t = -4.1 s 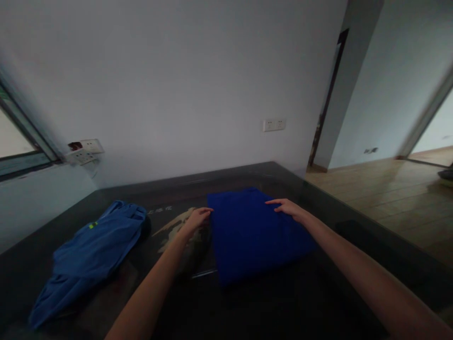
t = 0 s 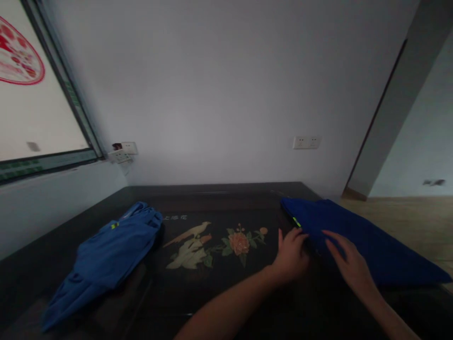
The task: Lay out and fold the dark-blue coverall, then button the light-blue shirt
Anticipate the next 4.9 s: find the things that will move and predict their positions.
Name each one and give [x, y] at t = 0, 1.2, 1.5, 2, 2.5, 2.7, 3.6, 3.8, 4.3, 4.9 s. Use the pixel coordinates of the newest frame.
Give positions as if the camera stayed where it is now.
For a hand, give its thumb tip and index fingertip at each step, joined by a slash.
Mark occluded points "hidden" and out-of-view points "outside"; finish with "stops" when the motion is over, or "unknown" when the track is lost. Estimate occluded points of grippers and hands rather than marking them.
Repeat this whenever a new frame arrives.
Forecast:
light-blue work shirt: [110, 253] [115, 250] [123, 252] [171, 264] [251, 331] [252, 325] outside outside [212, 335] [201, 302]
left hand: [304, 255]/[308, 236] [88, 251]/[75, 251] [111, 248]/[99, 244] [166, 253]/[159, 240] [233, 293]/[228, 267] [218, 285]/[217, 260] [216, 289]/[216, 268] [208, 283]/[210, 265] [176, 290]/[174, 290] [150, 244]/[146, 245]
right hand: [325, 243]/[321, 233] [137, 238]/[150, 218] [147, 241]/[153, 226] [192, 253]/[194, 237] [269, 285]/[267, 262] [273, 281]/[274, 261] [251, 333]/[238, 324] [264, 298]/[258, 282] [272, 276]/[262, 255] [291, 266]/[294, 261]

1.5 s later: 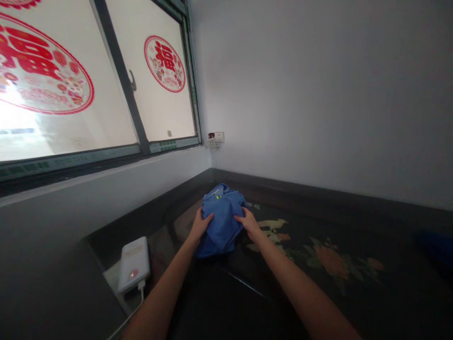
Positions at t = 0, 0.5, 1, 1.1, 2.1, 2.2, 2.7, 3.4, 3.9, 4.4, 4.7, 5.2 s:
light-blue work shirt: [222, 219] [265, 246] outside outside outside outside outside [316, 297] [323, 306] [334, 307] [325, 300] [330, 297]
left hand: [214, 212]/[205, 206] [256, 235]/[248, 221] [359, 327]/[342, 288] [329, 302]/[324, 271] [334, 307]/[327, 281] [326, 293]/[322, 274] [307, 283]/[299, 281] [252, 222]/[246, 221] [238, 222]/[236, 219] [326, 339]/[333, 315] [252, 225]/[253, 225] [243, 225]/[241, 208]
right hand: [235, 217]/[238, 206] [282, 247]/[282, 232] outside/[425, 321] outside/[445, 330] outside outside outside/[416, 306] outside outside outside/[354, 326] outside outside

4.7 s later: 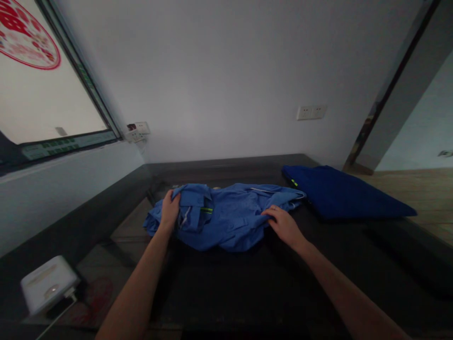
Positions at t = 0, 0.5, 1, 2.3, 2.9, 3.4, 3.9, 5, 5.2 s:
light-blue work shirt: [226, 215] [226, 211] [231, 212] [235, 237] [235, 242] [234, 231] [248, 245] [230, 242] [229, 242]
left hand: [180, 193]/[181, 194] [172, 196]/[166, 183] [222, 224]/[226, 213] [213, 221]/[219, 209] [211, 249]/[221, 235] [211, 248]/[221, 235] [211, 248]/[221, 236] [195, 239]/[199, 226] [192, 239]/[196, 229]
right hand: [270, 218]/[260, 217] [304, 204]/[295, 196] [265, 214]/[257, 209] [298, 301]/[281, 289] [298, 218]/[294, 205] [359, 185]/[369, 178] [405, 267]/[398, 261] [213, 189]/[212, 184] [212, 199]/[211, 195]

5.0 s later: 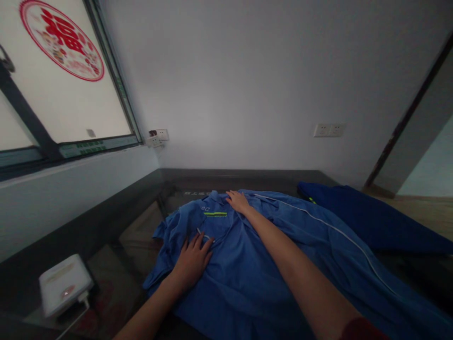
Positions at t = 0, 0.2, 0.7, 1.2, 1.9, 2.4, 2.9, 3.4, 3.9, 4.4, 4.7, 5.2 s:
light-blue work shirt: [244, 260] [243, 259] [248, 261] [244, 251] [253, 257] [256, 249] [255, 252] [253, 253] [255, 259] [252, 256] [248, 253] [249, 258]
left hand: [209, 252]/[213, 239] [206, 252]/[211, 241] [205, 247]/[215, 236] [209, 247]/[219, 238] [173, 267]/[177, 245] [162, 256]/[171, 245] [160, 263]/[166, 246] [147, 277]/[163, 259] outside/[152, 333] [181, 309]/[190, 293] outside/[246, 318] [242, 339]/[253, 296]
right hand: [227, 199]/[226, 194] [225, 210]/[224, 206] [224, 204]/[224, 200] unknown

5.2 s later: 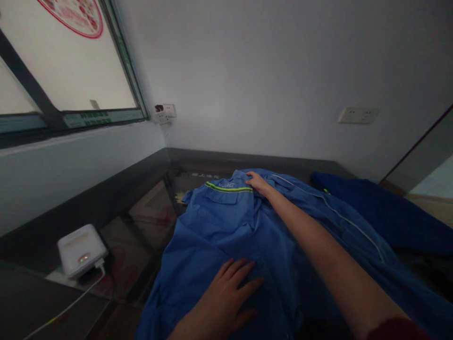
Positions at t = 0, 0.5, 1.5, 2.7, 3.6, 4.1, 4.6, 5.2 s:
light-blue work shirt: [260, 244] [258, 236] [263, 241] [262, 243] [265, 232] [257, 225] [256, 230] [261, 236]
left hand: [254, 318]/[266, 281] [276, 327]/[284, 285] [197, 193]/[195, 186] [179, 191]/[186, 186] unknown
right hand: [243, 180]/[244, 174] [251, 166]/[248, 163] [253, 207]/[250, 199] unknown

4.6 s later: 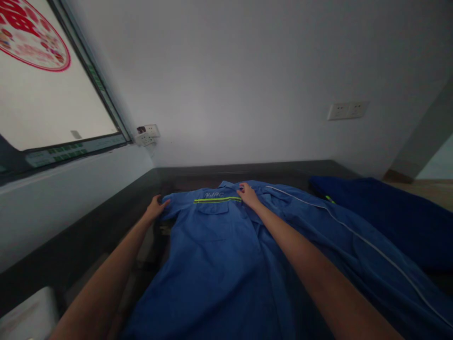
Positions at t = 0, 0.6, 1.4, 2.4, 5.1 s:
light-blue work shirt: [256, 257] [262, 267] [261, 272] [272, 296] [265, 291]
left hand: [169, 202]/[161, 197] [184, 208]/[185, 203] [219, 232]/[219, 219] [177, 274]/[182, 261] outside/[128, 314]
right hand: [239, 191]/[239, 186] [245, 211]/[244, 203] [248, 231]/[246, 219] outside outside

